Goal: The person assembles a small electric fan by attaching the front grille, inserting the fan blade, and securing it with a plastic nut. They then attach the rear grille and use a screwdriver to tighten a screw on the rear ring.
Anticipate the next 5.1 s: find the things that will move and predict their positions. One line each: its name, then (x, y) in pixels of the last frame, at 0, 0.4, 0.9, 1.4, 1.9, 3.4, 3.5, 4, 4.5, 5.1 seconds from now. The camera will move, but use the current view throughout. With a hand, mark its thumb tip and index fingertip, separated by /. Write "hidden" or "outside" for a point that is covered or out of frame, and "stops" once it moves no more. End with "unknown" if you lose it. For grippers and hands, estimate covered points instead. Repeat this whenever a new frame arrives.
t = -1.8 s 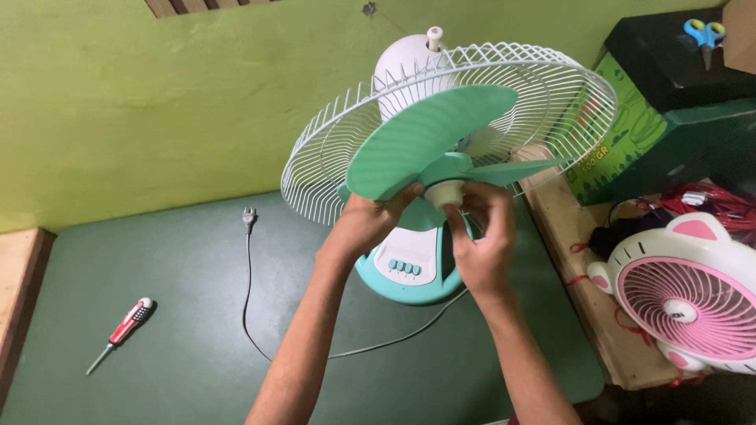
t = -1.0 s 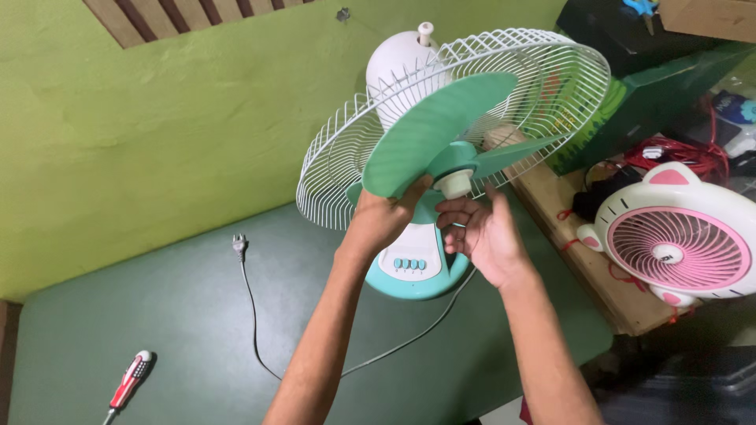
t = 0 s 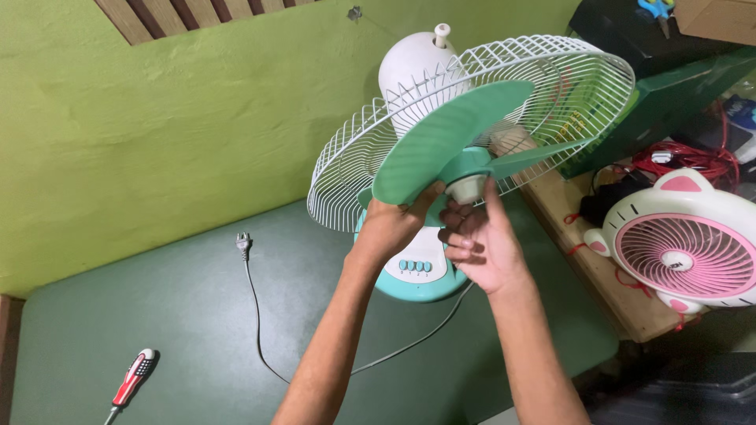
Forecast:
left hand: (437, 188)/(435, 176) (437, 188)/(434, 180) (439, 190)/(436, 175) (441, 188)/(438, 175) (438, 188)/(443, 189) (437, 187)/(436, 180) (435, 186)/(435, 179) (434, 186)/(435, 177) (433, 185)/(434, 176) (434, 188)/(438, 181)

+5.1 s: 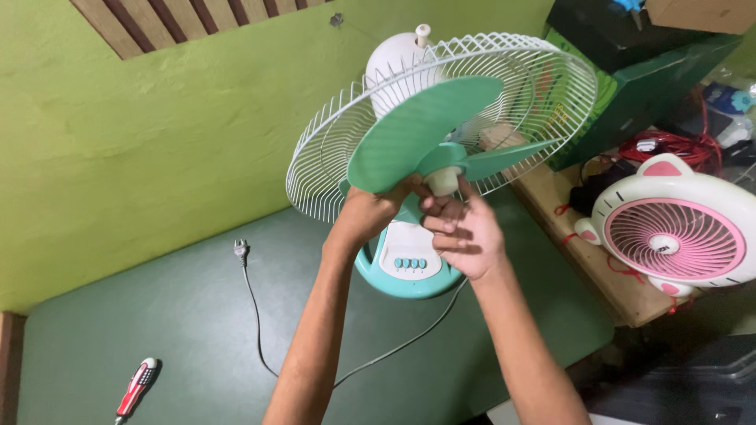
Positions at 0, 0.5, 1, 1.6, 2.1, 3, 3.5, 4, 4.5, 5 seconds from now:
white plastic blade nut: (443, 181) (442, 181) (451, 195) (451, 195) hidden hidden hidden hidden hidden hidden
left hand: (416, 181)/(420, 175) (414, 181)/(412, 168) (387, 264)/(386, 255) (308, 383)/(306, 372) outside outside outside outside outside outside
right hand: (468, 175)/(423, 190) (456, 172)/(432, 196) (430, 240)/(429, 247) (323, 332)/(319, 334) outside outside outside outside outside outside

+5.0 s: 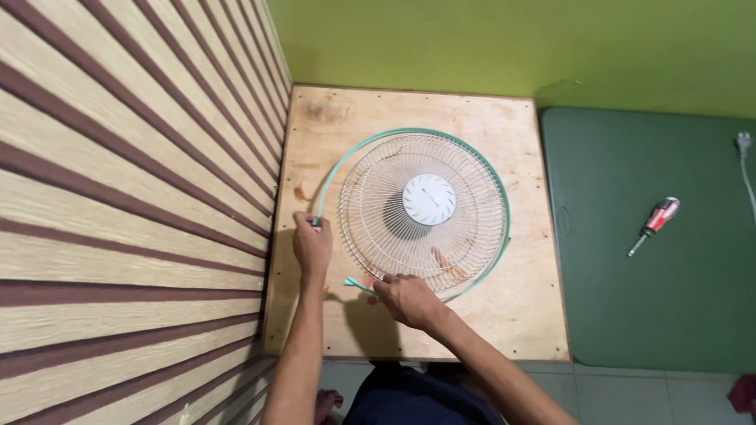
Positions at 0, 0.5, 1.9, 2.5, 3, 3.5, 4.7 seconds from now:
teal plastic grille ring: (413, 215) (425, 172) (429, 138) (429, 138) (438, 129) (446, 132) (488, 166)
small metal screw: (509, 241) (509, 241) (505, 228) (506, 167) (497, 178) (502, 176) (550, 206)
left hand: (321, 218)/(313, 218) (345, 183)/(357, 179) (449, 185)/(437, 176) (475, 176)/(462, 148) (484, 179)/(485, 154) (488, 181)/(491, 156) (523, 205)/(530, 183)
right hand: (382, 300)/(377, 295) (423, 232)/(418, 228) (508, 227)/(507, 223) (515, 190)/(503, 177) (512, 195)/(493, 184) (515, 194)/(502, 179) (565, 219)/(557, 206)

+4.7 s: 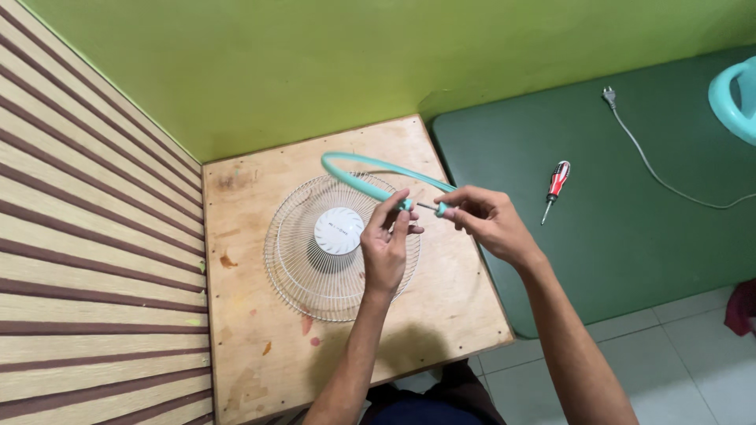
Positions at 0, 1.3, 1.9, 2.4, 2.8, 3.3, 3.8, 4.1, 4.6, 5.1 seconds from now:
teal plastic grille ring: (391, 185) (513, 160) (484, 151) (494, 141) (530, 121) (533, 119) (532, 120) (540, 118) (544, 117) (548, 116)
small metal screw: (426, 207) (512, 186) (494, 186) (513, 184) (553, 164) (557, 160) (556, 161) (560, 158) (561, 156) (561, 151)
screwdriver with flag-pattern handle: (555, 190) (555, 190) (555, 190) (555, 190) (552, 195) (567, 182) (610, 148) (605, 143) (606, 142) (609, 138)
left hand: (407, 212)/(408, 192) (509, 193)/(496, 183) (488, 185)/(475, 182) (506, 182)/(496, 183) (546, 166)/(536, 167) (549, 160)/(539, 161) (547, 161)/(537, 163) (552, 157)/(541, 160) (553, 156)/(542, 159) (553, 150)/(542, 154)
right hand: (445, 213)/(438, 204) (530, 190)/(523, 179) (578, 169)/(575, 167) (570, 183)/(569, 170) (572, 187)/(553, 179) (587, 178)/(575, 169) (634, 149)/(627, 132) (627, 145)/(620, 128) (627, 144)/(623, 127) (632, 140)/(625, 125)

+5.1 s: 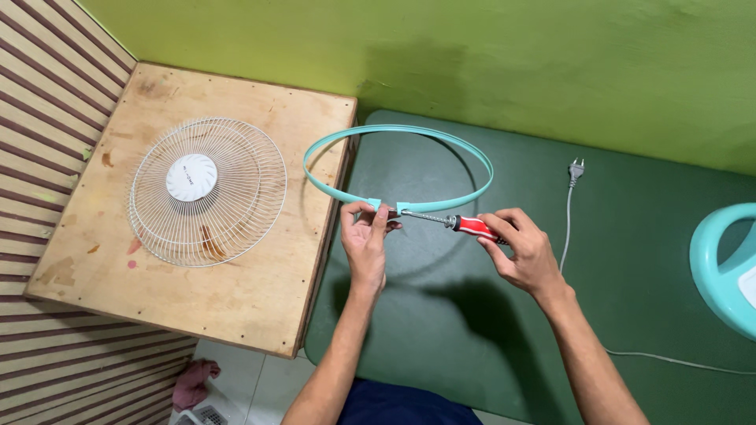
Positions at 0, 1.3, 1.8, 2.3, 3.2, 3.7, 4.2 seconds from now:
teal plastic grille ring: (398, 168) (416, 177) (404, 170) (388, 167) (362, 169) (356, 165) (356, 162)
small metal screw: (395, 214) (393, 210) (396, 203) (394, 203) (369, 214) (366, 215) (361, 213)
screwdriver with flag-pattern handle: (459, 223) (466, 224) (480, 208) (467, 206) (436, 218) (431, 219) (425, 211)
left hand: (384, 208)/(373, 207) (383, 205)/(370, 201) (384, 198)/(372, 195) (381, 199)/(370, 199) (358, 209)/(350, 208) (357, 209)/(347, 210) (353, 208)/(344, 207)
right hand: (482, 238)/(481, 217) (485, 242)/(485, 213) (527, 202)/(531, 191) (536, 218)/(530, 195) (513, 226)/(518, 208) (507, 230)/(509, 207) (502, 222)/(505, 202)

